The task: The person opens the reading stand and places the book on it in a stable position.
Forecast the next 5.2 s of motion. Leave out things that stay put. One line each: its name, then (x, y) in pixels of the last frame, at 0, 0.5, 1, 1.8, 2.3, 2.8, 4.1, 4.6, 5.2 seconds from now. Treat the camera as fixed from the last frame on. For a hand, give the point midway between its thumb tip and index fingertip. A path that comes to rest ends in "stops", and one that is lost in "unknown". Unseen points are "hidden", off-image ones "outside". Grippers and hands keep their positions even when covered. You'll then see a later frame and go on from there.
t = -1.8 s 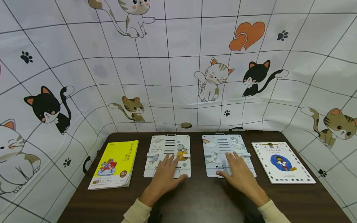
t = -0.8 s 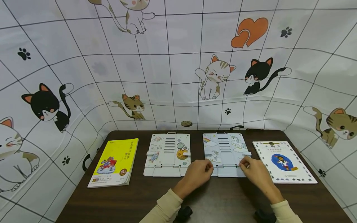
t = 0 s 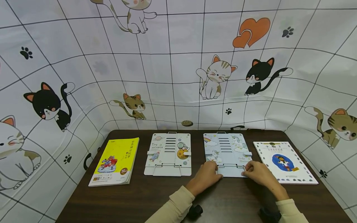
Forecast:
left hand: (216, 173) (217, 174) (217, 174) (218, 175) (218, 173) (217, 172) (205, 145) (202, 143) (205, 141)
right hand: (241, 171) (243, 173) (243, 174) (243, 174) (244, 174) (244, 174) (247, 147) stops

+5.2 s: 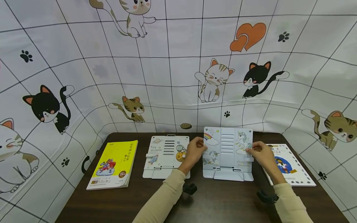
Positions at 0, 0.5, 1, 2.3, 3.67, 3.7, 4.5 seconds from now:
light blue unicorn reading stand: (227, 153) (225, 152) (222, 153) (212, 155) stops
left hand: (204, 144) (202, 141) (201, 137) (207, 129) (210, 158) (210, 159) (210, 163)
right hand: (246, 148) (245, 148) (243, 154) (211, 168) (208, 170) (208, 170) (212, 127)

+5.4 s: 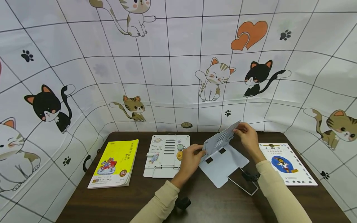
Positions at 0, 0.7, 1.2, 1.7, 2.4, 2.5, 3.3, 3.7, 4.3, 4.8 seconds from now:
left hand: (204, 149) (198, 138) stops
right hand: (232, 127) (240, 133) (241, 138) (222, 179) (223, 197) (223, 197) (225, 190) (225, 178) (226, 163) (225, 163)

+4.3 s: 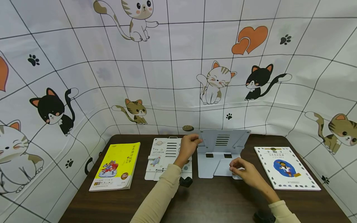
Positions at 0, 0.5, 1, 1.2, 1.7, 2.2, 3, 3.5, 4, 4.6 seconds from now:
left hand: (200, 140) (201, 140) (201, 144) (201, 146) (201, 147) (200, 146) (201, 148) (208, 158) (222, 167) (233, 169)
right hand: (228, 166) (227, 166) (227, 166) (226, 166) (227, 165) (247, 153) (248, 144) (242, 135) (228, 127) unknown

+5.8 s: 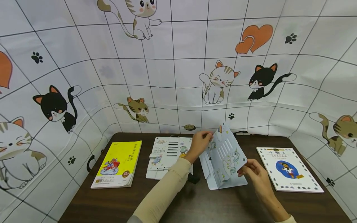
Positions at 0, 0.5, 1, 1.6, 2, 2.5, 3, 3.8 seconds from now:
light blue unicorn reading stand: (224, 155) (225, 155) (225, 155) (225, 154) (227, 152) (230, 148) stops
right hand: (239, 163) (232, 168) (232, 167) (245, 162) (249, 153) (251, 143) (249, 137) (248, 138)

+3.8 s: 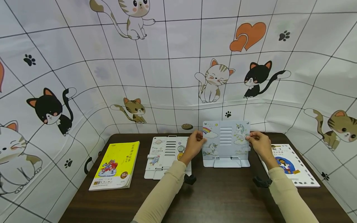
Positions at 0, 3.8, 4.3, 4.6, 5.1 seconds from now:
white book with blue circle illustration: (284, 165) (271, 171) (273, 169) (274, 166) (268, 160)
left hand: (202, 137) (252, 176) (251, 175) (250, 172) (248, 159)

